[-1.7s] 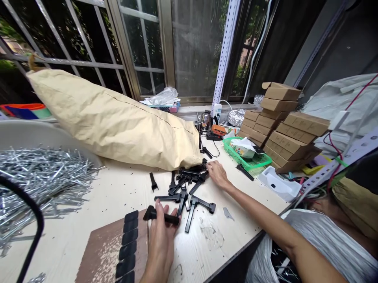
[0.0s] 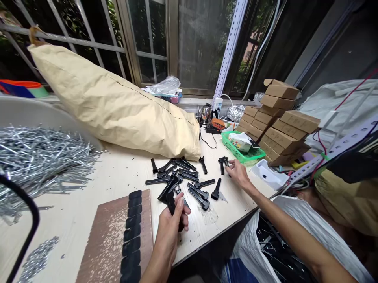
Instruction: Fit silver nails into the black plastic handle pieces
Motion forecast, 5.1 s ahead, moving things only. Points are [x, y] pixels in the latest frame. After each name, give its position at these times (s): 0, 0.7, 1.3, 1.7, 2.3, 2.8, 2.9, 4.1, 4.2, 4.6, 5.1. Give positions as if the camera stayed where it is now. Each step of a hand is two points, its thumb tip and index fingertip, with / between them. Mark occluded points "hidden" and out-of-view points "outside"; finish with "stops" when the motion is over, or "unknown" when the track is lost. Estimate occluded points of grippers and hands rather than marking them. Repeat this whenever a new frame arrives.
bunch of black plastic handle pieces: [174, 208] [169, 215] [148, 223] [131, 245] outside outside outside outside outside outside outside
silver nail: hidden hidden hidden hidden hidden hidden hidden hidden hidden [72, 195] [50, 228]
left hand: [187, 197]/[184, 192] [182, 203]/[183, 206] [161, 208]/[162, 202] [148, 232]/[150, 218] [95, 266]/[103, 253] outside/[48, 280] outside outside outside outside outside
right hand: [227, 168]/[228, 163] [206, 165]/[209, 164] [207, 171]/[206, 164] [141, 256]/[130, 230] [174, 195]/[177, 187] [181, 186]/[183, 180] [178, 186]/[181, 180] unknown

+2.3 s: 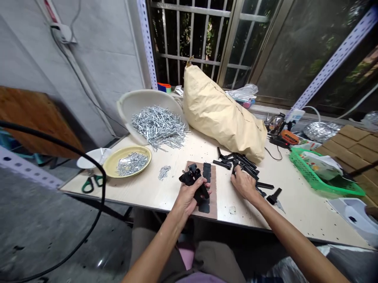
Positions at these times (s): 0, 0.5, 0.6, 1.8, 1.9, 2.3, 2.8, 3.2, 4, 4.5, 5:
bunch of black plastic handle pieces: [194, 183] [171, 180] [169, 180] [164, 189] [164, 189] [159, 185] [163, 178] [175, 180] [157, 174] [159, 169] [169, 169]
silver nail: hidden hidden hidden hidden hidden [179, 147] [192, 152] [182, 164] hidden hidden hidden
silver nail: hidden hidden hidden hidden hidden hidden hidden hidden hidden [179, 143] [174, 158]
left hand: [205, 179]/[202, 178] [181, 174]/[181, 175] [179, 175]/[179, 176] [167, 192]/[164, 186] [166, 193]/[164, 186] [165, 188]/[162, 182] [174, 183]/[173, 173] [179, 187]/[179, 178] [166, 176]/[166, 176] [169, 172]/[170, 172] [175, 174]/[174, 169]

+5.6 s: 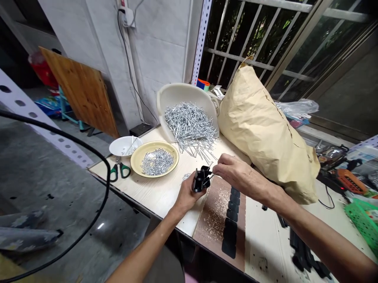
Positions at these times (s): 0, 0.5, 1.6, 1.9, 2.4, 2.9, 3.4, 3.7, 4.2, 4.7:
bunch of black plastic handle pieces: [201, 180] [192, 178] [205, 174] [205, 174] [190, 167] [208, 169] [226, 179] [229, 179] [219, 167] [212, 160]
silver nail: hidden hidden hidden hidden hidden [225, 156] [241, 177] hidden hidden hidden
left hand: [206, 189]/[204, 181] [200, 187]/[196, 180] [207, 184]/[209, 177] [209, 182]/[209, 173] [203, 170]/[200, 163] [215, 180]/[215, 171] [225, 195]/[227, 186] [230, 190]/[230, 183] [235, 172]/[230, 181] [221, 157]/[217, 159]
right hand: [218, 173]/[216, 179] [223, 156]/[223, 161] [228, 154]/[224, 155] [219, 151]/[212, 143] [220, 160]/[219, 161] [240, 155]/[234, 155] [249, 174]/[247, 173] [242, 176]/[240, 176] [235, 168]/[215, 175] [217, 165]/[211, 157]

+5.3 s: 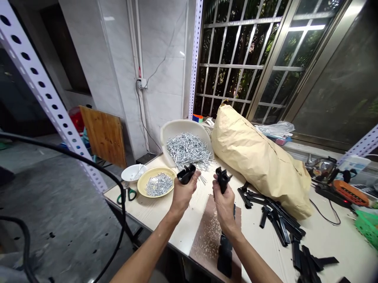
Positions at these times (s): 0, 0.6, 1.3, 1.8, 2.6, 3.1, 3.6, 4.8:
bunch of black plastic handle pieces: [187, 175] [189, 180] [195, 180] [207, 188] [180, 186] [182, 188] [187, 189] [191, 189]
left hand: [200, 172]/[199, 176] [200, 175]/[201, 177] [207, 179]/[202, 176] [218, 197]/[213, 189] [189, 183]/[188, 183] [192, 185]/[190, 185] [196, 189]/[193, 187] [207, 189]/[202, 182]
right hand: [216, 181]/[215, 176] [212, 186]/[210, 182] [219, 190]/[217, 195] [248, 200]/[247, 196] [199, 175]/[202, 174] [209, 169]/[207, 167] [206, 170]/[207, 172] [219, 179]/[213, 176]

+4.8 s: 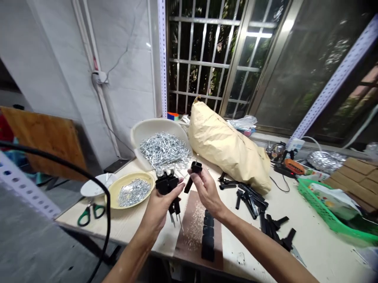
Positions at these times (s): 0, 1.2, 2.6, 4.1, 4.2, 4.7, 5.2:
bunch of black plastic handle pieces: [169, 189] [186, 180] [186, 180] [195, 178] stops
black plastic handle piece: [193, 175] [226, 189] hidden [235, 242] [238, 243] [232, 234] [214, 220]
left hand: [184, 186]/[180, 180] [217, 201]/[218, 184] [198, 197]/[194, 212] [186, 180]/[188, 176] [186, 181]/[187, 178] [179, 209]/[179, 211] [181, 201]/[181, 205]
right hand: [195, 175]/[189, 173] [223, 192]/[226, 183] [216, 231]/[210, 235] [234, 224]/[228, 226] [236, 225]/[230, 223] [227, 229]/[222, 217] [208, 215]/[202, 211]

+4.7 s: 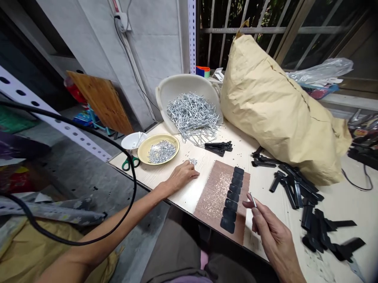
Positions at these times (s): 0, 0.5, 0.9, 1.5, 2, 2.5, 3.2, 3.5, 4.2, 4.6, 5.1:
black plastic handle piece: [259, 220] [238, 201] [242, 206] [254, 218] [252, 207] [231, 199] [241, 208] [249, 208] [246, 200] [243, 200] [242, 200]
left hand: [198, 176]/[199, 177] [201, 170]/[201, 173] [190, 170]/[192, 169] [194, 171]/[195, 171] [195, 167]/[195, 169] [214, 176]/[211, 177] [221, 185]/[217, 185] [227, 188]/[225, 186] [225, 185]/[223, 183] stops
right hand: [254, 214]/[248, 198] [231, 194]/[224, 187] [235, 197]/[230, 190] [246, 214]/[241, 205] [243, 201]/[237, 190] [225, 192]/[217, 179] [232, 200]/[223, 185] [237, 199]/[232, 193] [234, 194]/[231, 191] [232, 192]/[229, 191] [230, 192]/[230, 194]

